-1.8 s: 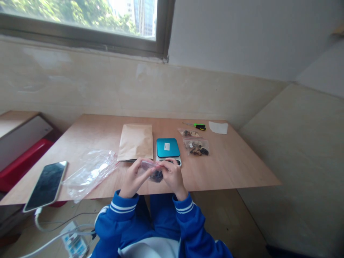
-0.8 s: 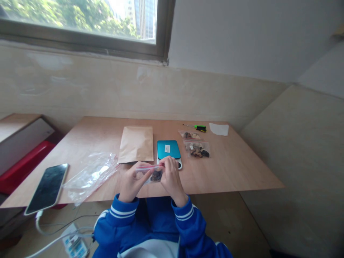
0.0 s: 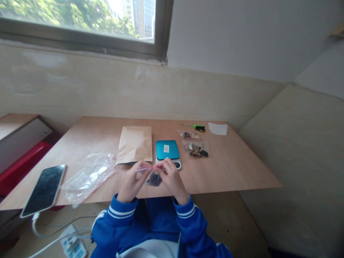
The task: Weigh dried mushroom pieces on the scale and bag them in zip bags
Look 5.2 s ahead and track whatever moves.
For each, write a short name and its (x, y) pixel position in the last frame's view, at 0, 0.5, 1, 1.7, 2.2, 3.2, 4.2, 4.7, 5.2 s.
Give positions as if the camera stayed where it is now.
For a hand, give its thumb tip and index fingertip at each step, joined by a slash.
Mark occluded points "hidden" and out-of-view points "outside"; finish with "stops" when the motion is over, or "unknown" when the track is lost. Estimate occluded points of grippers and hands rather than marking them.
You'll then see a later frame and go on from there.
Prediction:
clear zip bag of dried mushrooms: (152, 177) (153, 179) (152, 178) (154, 178) (163, 178) (202, 154) (204, 156) stops
brown kraft paper pouch: (135, 145) (135, 145) (135, 145) (135, 145) (135, 145) (135, 145) (139, 146) (141, 152) (141, 152)
left hand: (151, 169)/(152, 169) (150, 169)/(150, 170) (146, 169)/(146, 170) (137, 165)/(143, 170) (147, 165)/(156, 164) (127, 164)/(131, 155) (130, 155)/(133, 149) (133, 164)/(137, 158) (133, 164)/(136, 159)
right hand: (155, 167)/(154, 169) (160, 169)/(155, 173) (163, 168)/(159, 171) (173, 169)/(167, 171) (180, 166)/(175, 170) (198, 159)/(205, 153) (134, 166)/(135, 168) unknown

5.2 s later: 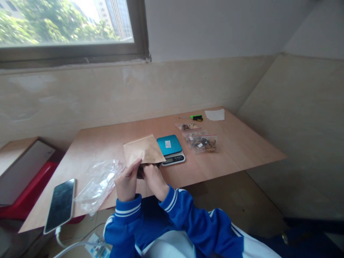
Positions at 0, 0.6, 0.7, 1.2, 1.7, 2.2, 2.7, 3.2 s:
tan-brown dried mushroom piece: hidden hidden hidden (145, 165) (147, 165) (149, 162) (151, 160) (174, 144)
left hand: (138, 165)/(140, 160) (139, 165)/(142, 160) (139, 165)/(141, 160) (137, 163)/(140, 158) (138, 162)/(141, 157) (137, 158)/(140, 154) (138, 157)/(140, 153) (130, 156)/(130, 152)
right hand: (141, 168)/(137, 165) (145, 177)/(140, 172) (144, 179)/(140, 172) (146, 173)/(140, 171) (149, 171)/(140, 169) (149, 170)/(141, 165) (150, 168)/(144, 169) (176, 141)/(172, 140)

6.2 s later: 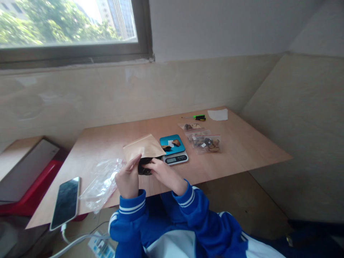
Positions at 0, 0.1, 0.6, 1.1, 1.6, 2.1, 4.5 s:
dried mushroom piece with pale underside: hidden (147, 170) (176, 142) (171, 143) (170, 143) (174, 144) (176, 147)

